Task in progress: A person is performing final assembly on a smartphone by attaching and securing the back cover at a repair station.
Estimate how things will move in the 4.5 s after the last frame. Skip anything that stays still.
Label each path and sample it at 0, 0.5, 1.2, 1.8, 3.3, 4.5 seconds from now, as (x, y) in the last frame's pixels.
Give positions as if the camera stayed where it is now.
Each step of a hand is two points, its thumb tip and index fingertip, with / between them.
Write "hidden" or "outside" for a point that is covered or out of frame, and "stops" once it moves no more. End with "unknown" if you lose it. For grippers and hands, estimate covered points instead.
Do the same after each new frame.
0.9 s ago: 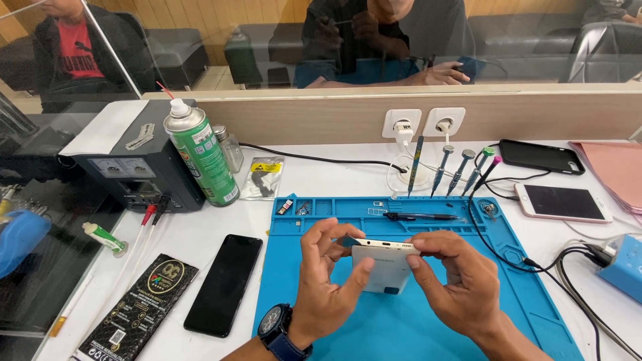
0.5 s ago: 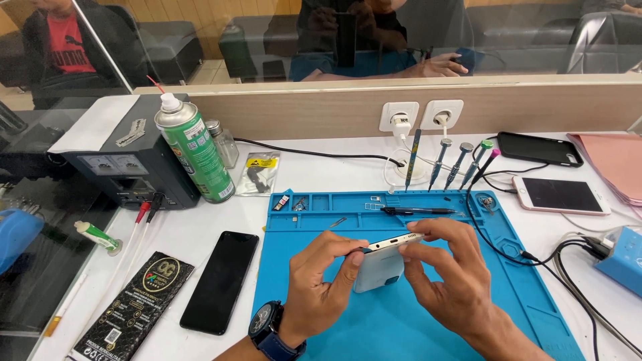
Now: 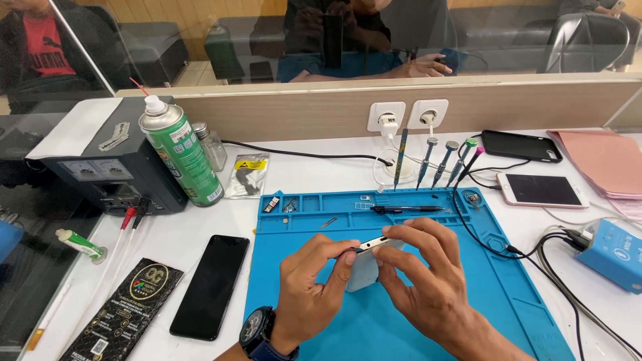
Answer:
white smartphone: (367, 263) (370, 266) (372, 274) (377, 267) (386, 249) (376, 259)
left hand: (351, 259)/(357, 245) (360, 269)/(363, 255) (354, 266)/(357, 254) (360, 260)/(368, 248) (407, 240)/(368, 222) (350, 248)/(350, 222)
right hand: (375, 259)/(378, 255) (378, 260)/(381, 261) (385, 263)/(394, 258) (398, 253)/(406, 251) (405, 231)/(401, 223) (385, 254)/(376, 231)

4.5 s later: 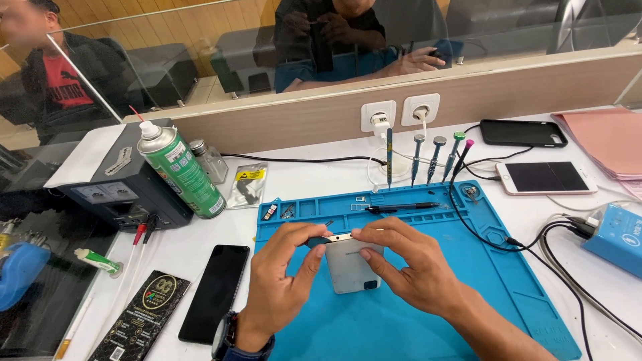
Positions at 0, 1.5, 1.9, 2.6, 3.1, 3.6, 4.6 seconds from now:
white smartphone: (353, 263) (349, 259) (348, 256) (348, 255) (349, 252) (347, 248) (359, 285)
thin dark pry pick: (317, 241) (311, 245) (313, 243) (308, 245) (309, 247) (315, 267) hidden
left hand: (324, 254)/(324, 229) (317, 250)/(322, 245) (320, 247)/(319, 245) (312, 247)/(316, 246) (313, 254)/(321, 248) (319, 272)/(322, 274) (326, 263)/(326, 236)
right hand: (366, 257)/(355, 235) (369, 257)/(351, 243) (371, 255)/(352, 242) (335, 290)/(357, 240) (338, 265)/(361, 231) (330, 276)/(345, 226) outside/(432, 328)

